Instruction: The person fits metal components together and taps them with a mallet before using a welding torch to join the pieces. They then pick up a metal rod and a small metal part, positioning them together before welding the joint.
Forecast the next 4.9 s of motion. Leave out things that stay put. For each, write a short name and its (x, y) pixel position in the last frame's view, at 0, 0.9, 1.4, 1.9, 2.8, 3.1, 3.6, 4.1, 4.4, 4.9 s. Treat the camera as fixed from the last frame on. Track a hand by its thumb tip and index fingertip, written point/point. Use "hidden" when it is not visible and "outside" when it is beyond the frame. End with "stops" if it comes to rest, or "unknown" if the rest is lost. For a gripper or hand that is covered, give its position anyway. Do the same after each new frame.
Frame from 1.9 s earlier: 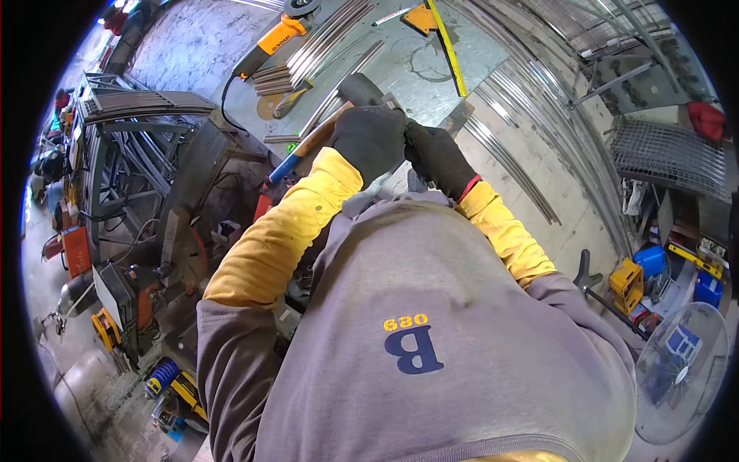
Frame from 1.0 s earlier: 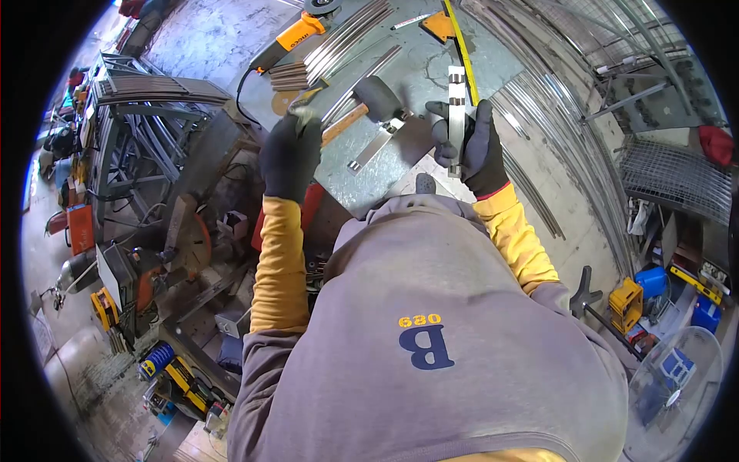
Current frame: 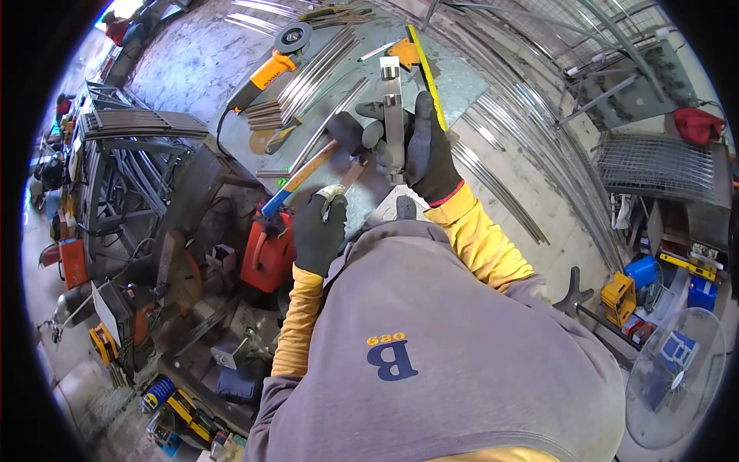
rubber mallet with wooden and blue handle: (320, 158) (320, 158) (320, 158) (320, 158) (320, 158) (323, 158) (332, 144) (381, 184) (385, 183) (382, 174)
flat steel latch plate with rings: (394, 120) (391, 123) (389, 124) (385, 124) (404, 173) (403, 197) (401, 190) (397, 191) (396, 188) (395, 183)
left hand: (339, 202)/(338, 193) (337, 204)/(338, 196) (337, 205)/(336, 198) (336, 205)/(336, 198) (314, 200)/(310, 192) (329, 166)/(320, 147) (336, 153)/(331, 143) (378, 194)/(369, 188) (384, 190)/(373, 183) (384, 185)/(375, 175)
right hand: (433, 92)/(361, 114) (425, 90)/(360, 117) (425, 91)/(356, 118) (422, 91)/(353, 119) (416, 147)/(381, 165) (401, 195)/(389, 200) (391, 196)/(395, 213) (388, 197)/(382, 196) (388, 196)/(380, 195) (381, 195)/(389, 205)

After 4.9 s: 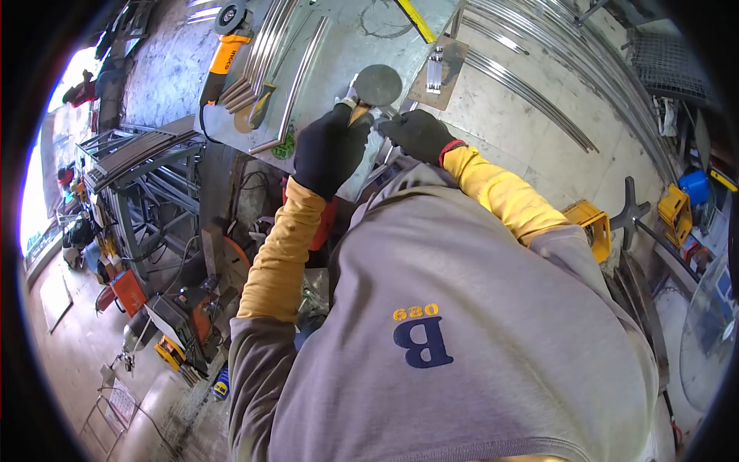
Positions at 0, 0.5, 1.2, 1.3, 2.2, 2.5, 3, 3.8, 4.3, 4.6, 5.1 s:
rubber mallet with wooden and blue handle: (359, 113) (361, 112) (293, 122) (297, 122) (298, 124) (297, 124) (298, 124) (299, 123) (294, 131) (344, 137) (356, 142)
flat steel latch plate with rings: (391, 115) (392, 114) (336, 43) (309, 42) (227, 47) (232, 47) (227, 46) (221, 46) (387, 107) (404, 136) (411, 145)
left hand: (368, 124)/(357, 116) (372, 122)/(360, 112) (303, 122)/(283, 114) (306, 123)/(287, 117) (306, 129)/(291, 125) (309, 128)/(293, 127) (308, 127)/(292, 126) (308, 128)/(293, 125) (301, 137)/(288, 126) (345, 149)/(344, 138) (358, 154)/(354, 144)
right hand: (377, 134)/(393, 140) (382, 128)/(399, 142) outside/(304, 55) outside/(277, 56) outside/(199, 65) outside/(200, 65) outside/(191, 56) outside/(193, 58) (379, 77)/(362, 101) (394, 105)/(378, 126) (393, 117)/(393, 139)

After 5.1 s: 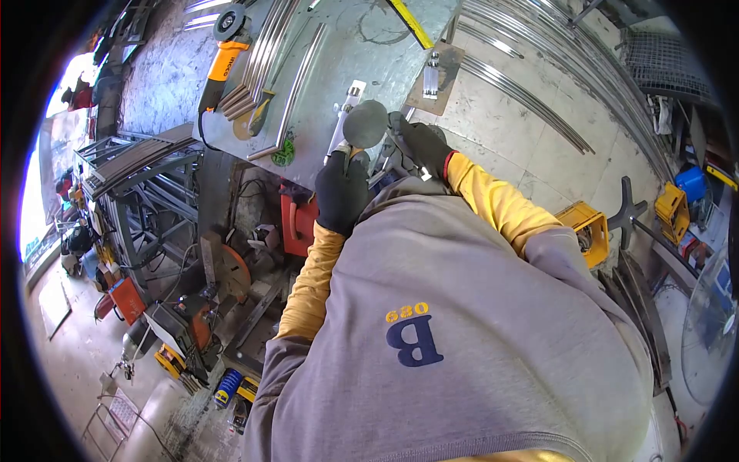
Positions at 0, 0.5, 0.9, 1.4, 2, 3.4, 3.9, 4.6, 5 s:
rubber mallet with wooden and blue handle: (356, 148) (360, 147) (371, 143) (374, 144) (293, 129) (305, 129) stops
flat steel latch plate with rings: (410, 150) (409, 154) (412, 163) (414, 163) (394, 75) (292, 21) (289, 29) (292, 29) (328, 49)
left hand: (358, 161)/(354, 150) (361, 159)/(357, 148) (375, 150)/(369, 136) (375, 154)/(369, 139) (305, 132)/(290, 126) (314, 131)/(298, 127) stops
right hand: (392, 123)/(392, 145) (396, 128)/(391, 152) (397, 131)/(398, 150) (395, 133)/(400, 150) (423, 42)/(361, 81) outside/(254, 38) outside/(257, 41) outside/(257, 44) (347, 7)/(303, 59)

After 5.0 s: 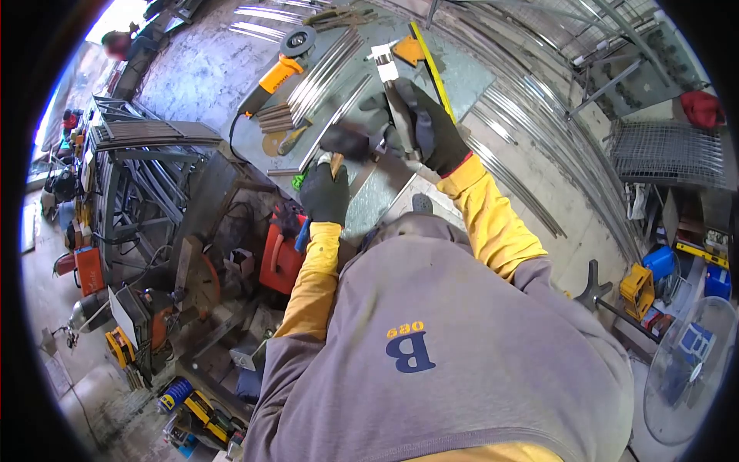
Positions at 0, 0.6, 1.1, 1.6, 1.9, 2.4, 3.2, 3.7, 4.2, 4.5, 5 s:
rubber mallet with wooden and blue handle: (335, 164) (386, 178) (390, 175) (402, 175) (405, 175) (362, 179) (402, 176) (354, 169) (334, 172) stops
flat steel latch plate with rings: (397, 103) (421, 202) (421, 202) (420, 204) (421, 206) (412, 185) (413, 203) (423, 173) (397, 72) (367, 54) (368, 58)
left hand: (343, 168)/(330, 159) (383, 192)/(385, 186) (389, 198)/(389, 195) (398, 186)/(399, 180) (402, 188)/(399, 183) (367, 186)/(367, 194) (403, 186)/(396, 176) (362, 181)/(360, 176) (341, 173)/(329, 163) stops
right hand: (425, 77)/(373, 103) (414, 189)/(409, 187) (415, 178)/(410, 194) (415, 181)/(410, 193) (413, 181)/(409, 193) (411, 182)/(406, 192) (411, 191)/(403, 192) (423, 168)/(410, 179) (449, 50)/(368, 70) (411, 25)/(340, 54) (388, 32)/(343, 59)

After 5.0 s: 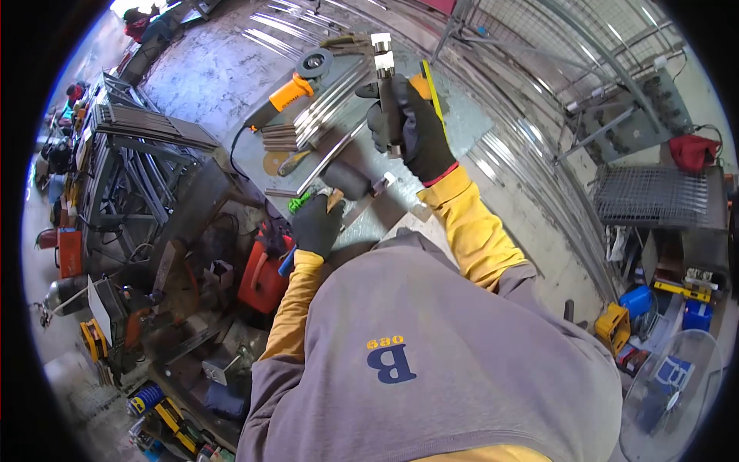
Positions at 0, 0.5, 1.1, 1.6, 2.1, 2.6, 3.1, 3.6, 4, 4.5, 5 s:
rubber mallet with wooden and blue handle: (333, 201) (368, 206) (404, 199) (400, 205) (315, 189) (323, 198) stops
flat steel latch plate with rings: (388, 97) (413, 208) (414, 212) (407, 207) (435, 162) (388, 93) (353, 70) stops
left hand: (341, 204)/(331, 195) (367, 218)/(371, 219) (401, 214)/(398, 210) (396, 213)/(394, 208) (327, 200)/(321, 195) stops
right hand: (411, 76)/(363, 93) (409, 217)/(408, 232) (405, 215)/(408, 230) (404, 214)/(408, 229) (478, 149)/(411, 156) (438, 69)/(358, 91) (396, 43)/(328, 78) (390, 37)/(325, 68) (393, 38)/(329, 70) stops

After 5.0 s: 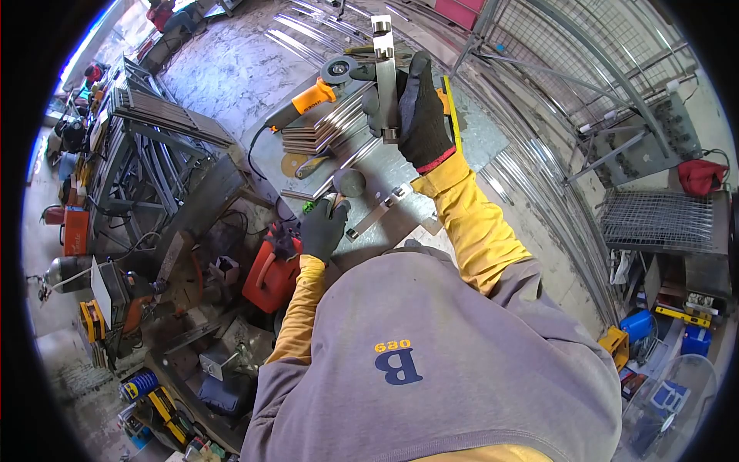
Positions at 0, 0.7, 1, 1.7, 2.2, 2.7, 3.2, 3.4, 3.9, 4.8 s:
rubber mallet with wooden and blue handle: (337, 202) (337, 201) (337, 201) (338, 201) (368, 182) (363, 175) stops
flat steel latch plate with rings: (386, 80) (384, 86) (389, 87) (414, 103) (453, 231) (423, 223) (408, 215) (408, 215) (408, 215) (419, 222)
left hand: (345, 204)/(338, 204) (346, 203)/(338, 205) (346, 204)/(338, 205) (347, 205)/(339, 207) (378, 186)/(373, 170) (364, 232)/(357, 217) (318, 302)/(309, 297) (352, 374)/(348, 371) (333, 306)/(325, 294) (432, 249)/(412, 240)
right hand: (427, 56)/(359, 74) (446, 60)/(356, 69) (444, 62)/(362, 70) (455, 92)/(394, 94) (453, 241)/(448, 234) (434, 226)/(422, 213) (425, 211)/(409, 192) (466, 218)/(466, 206) (454, 234)/(441, 238) (434, 209)/(413, 211)

